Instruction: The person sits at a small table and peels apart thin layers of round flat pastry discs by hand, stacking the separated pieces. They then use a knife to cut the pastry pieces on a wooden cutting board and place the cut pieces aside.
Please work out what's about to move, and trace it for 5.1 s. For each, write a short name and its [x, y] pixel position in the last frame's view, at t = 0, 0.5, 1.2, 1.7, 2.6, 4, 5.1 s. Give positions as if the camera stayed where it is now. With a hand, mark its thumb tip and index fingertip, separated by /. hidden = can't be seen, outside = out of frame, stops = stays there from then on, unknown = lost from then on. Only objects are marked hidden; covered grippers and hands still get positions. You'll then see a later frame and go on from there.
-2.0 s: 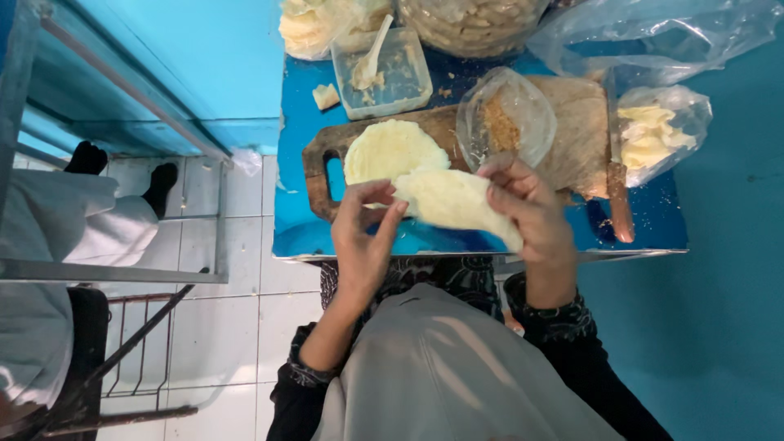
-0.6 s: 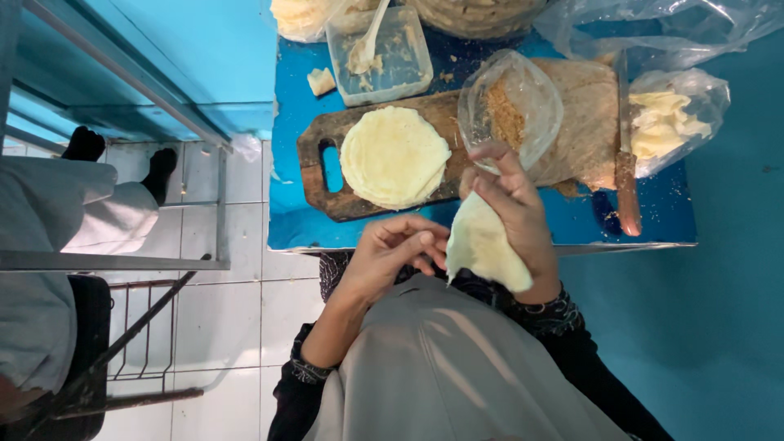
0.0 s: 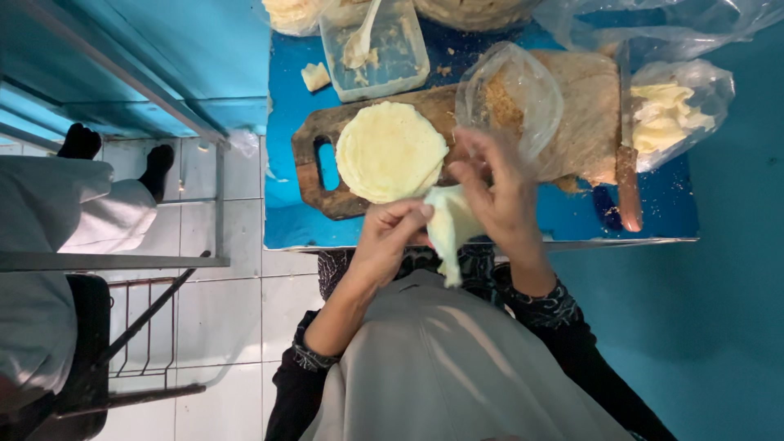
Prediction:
thin round pastry sheet: [448, 227] [431, 202] [444, 196] [437, 208] [441, 196] [438, 103] [417, 97]
left hand: [426, 210]/[437, 217] [409, 197]/[425, 199] [442, 227]/[436, 205] [430, 220]/[429, 216] [436, 185]/[429, 185] [409, 103]/[409, 97] [397, 106]/[396, 101]
right hand: [457, 172]/[460, 142] [456, 213]/[462, 202] [454, 213]/[464, 177] [453, 214]/[467, 171] [453, 187]/[478, 138] [454, 93]/[474, 54] [421, 113]/[428, 86]

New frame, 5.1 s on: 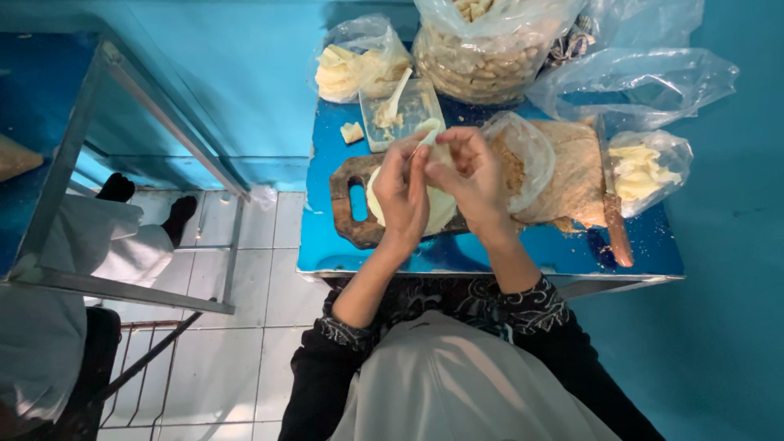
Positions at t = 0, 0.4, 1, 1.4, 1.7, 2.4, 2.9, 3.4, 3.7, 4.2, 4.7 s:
thin round pastry sheet: [435, 147] [432, 174] [426, 176] [426, 172] [427, 176] [405, 180] [383, 187] [305, 199] [303, 204] [309, 213] [312, 214]
thin round pastry sheet: hidden hidden hidden hidden hidden [445, 182] [482, 188] [417, 183] [417, 193] [408, 192] [408, 192]
left hand: [419, 153]/[418, 150] [415, 157]/[417, 150] [412, 168]/[410, 161] [427, 169]/[416, 160] [396, 156]/[395, 160] [393, 146]/[390, 152] [380, 173]/[379, 168] [296, 178]/[292, 178] [298, 188]/[293, 188] [303, 196]/[298, 192] [306, 198]/[302, 197]
right hand: [438, 160]/[444, 139] [429, 159]/[434, 136] [421, 165]/[429, 152] [431, 158]/[436, 154] [447, 146]/[449, 143] [436, 196]/[432, 160] [493, 197]/[481, 156] [426, 184]/[417, 152] [435, 179]/[424, 153] [429, 198]/[419, 163] [409, 206]/[412, 203]

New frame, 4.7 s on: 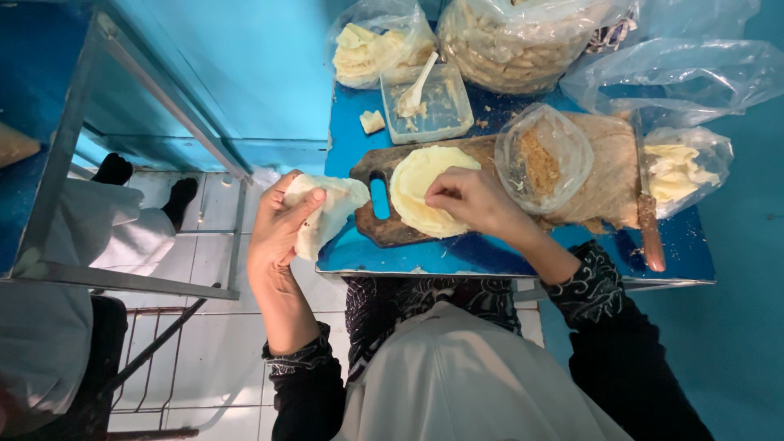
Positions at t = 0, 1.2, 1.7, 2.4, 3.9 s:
thin round pastry sheet: [328, 208] [423, 202] [437, 187] [427, 187] [428, 188]
left hand: [322, 192]/[317, 190] [413, 175]/[415, 167] [424, 175]/[427, 167] [400, 212]/[414, 200] [402, 225]/[408, 211]
right hand: [430, 201]/[432, 198] [470, 201]/[444, 162] [463, 174]/[458, 159] [460, 205]/[458, 198] [463, 214]/[451, 206]

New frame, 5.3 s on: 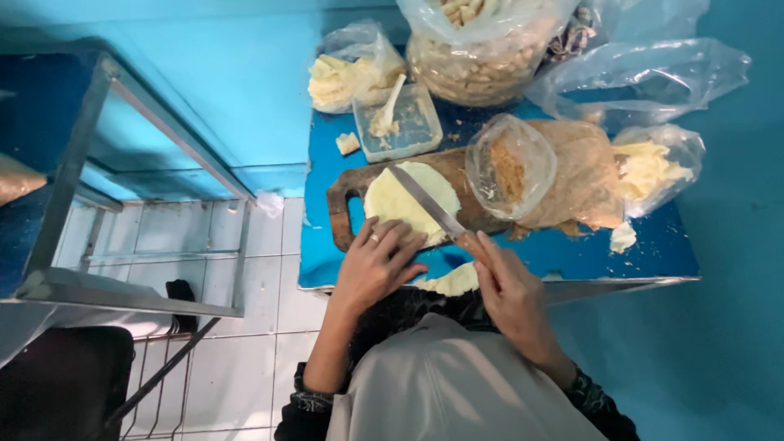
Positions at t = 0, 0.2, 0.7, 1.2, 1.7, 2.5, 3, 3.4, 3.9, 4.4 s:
knife with wooden handle: [446, 220] [445, 214] [593, 224] [680, 236] [491, 210] [436, 225] [436, 226] [432, 226] [435, 230] [433, 234]
torn pastry scraps: [451, 282] [451, 282] [478, 293] [547, 251] [625, 203] stops
left hand: [426, 266]/[425, 233] [426, 272]/[422, 235] [460, 298]/[469, 288] [611, 219]/[617, 184] [407, 265]/[410, 240] [420, 271]/[420, 244] [372, 201]/[374, 163] [386, 207]/[405, 164] [392, 229]/[412, 209] [390, 222]/[401, 205]
right hand: [478, 262]/[482, 233] [473, 255]/[478, 226] [590, 280]/[614, 258] [652, 295]/[654, 284] [513, 258]/[521, 223] [459, 265]/[459, 230] [456, 269]/[455, 230] [451, 272]/[450, 235] [452, 278]/[450, 239] [448, 274]/[442, 238]

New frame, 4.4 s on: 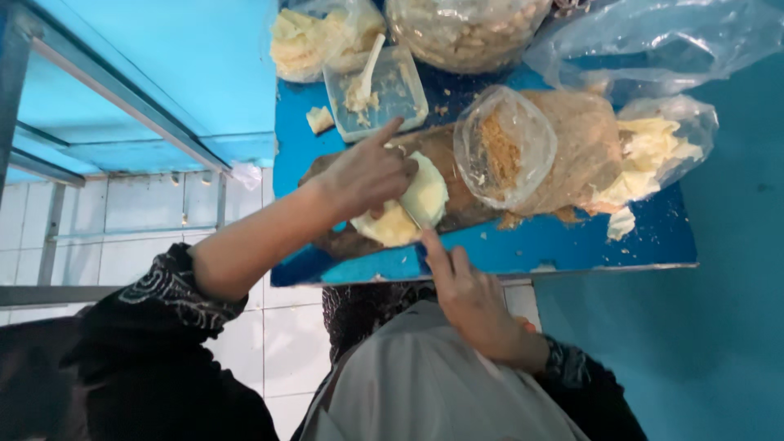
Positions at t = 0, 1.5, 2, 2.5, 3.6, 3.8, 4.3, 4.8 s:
knife with wooden handle: [419, 225] [420, 213] [430, 226] [426, 221] [485, 257] [478, 234] [430, 209] [422, 209]
left hand: [373, 206]/[385, 187] [375, 198]/[385, 177] [382, 195]/[391, 176] [382, 195]/[392, 174] [383, 209]/[422, 158] [383, 215]/[420, 133] [383, 223]/[393, 115] [382, 219]/[398, 188]
right hand: [435, 264]/[428, 226] [441, 252]/[432, 218] [454, 266]/[442, 230] [456, 269]/[440, 230] [522, 290]/[513, 251] [515, 272]/[509, 234] [455, 241]/[444, 207] [448, 252]/[433, 215]

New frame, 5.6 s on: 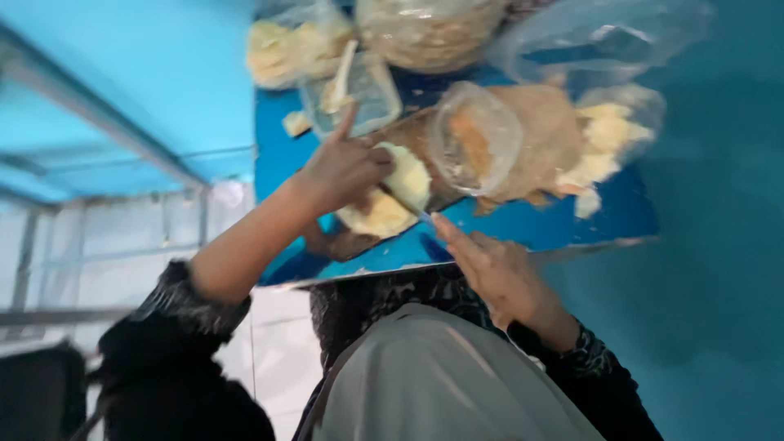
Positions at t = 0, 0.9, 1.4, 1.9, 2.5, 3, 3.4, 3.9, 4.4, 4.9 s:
knife with wooden handle: [421, 214] [585, 157] stops
half-round stack of pastry sheets: [376, 214] [376, 214] [379, 206] [370, 209] [349, 214] [331, 228] [331, 218] [385, 180] [408, 164] [407, 162]
left hand: [357, 207]/[381, 175] [360, 198]/[331, 175] [360, 203]/[349, 164] [358, 207]/[350, 162] [342, 209]/[322, 165] [326, 231]/[303, 179] [346, 219]/[331, 154] [388, 207]/[349, 136] [423, 162]/[409, 94] [401, 143]/[386, 124]
right hand: [451, 250]/[436, 213] [567, 190]/[600, 165] [571, 192]/[623, 162] [571, 182]/[633, 148] [421, 215]/[407, 201] [419, 218]/[406, 206] [408, 222]/[405, 178] [432, 172]/[438, 126] [427, 151]/[432, 80] [424, 166]/[438, 124]

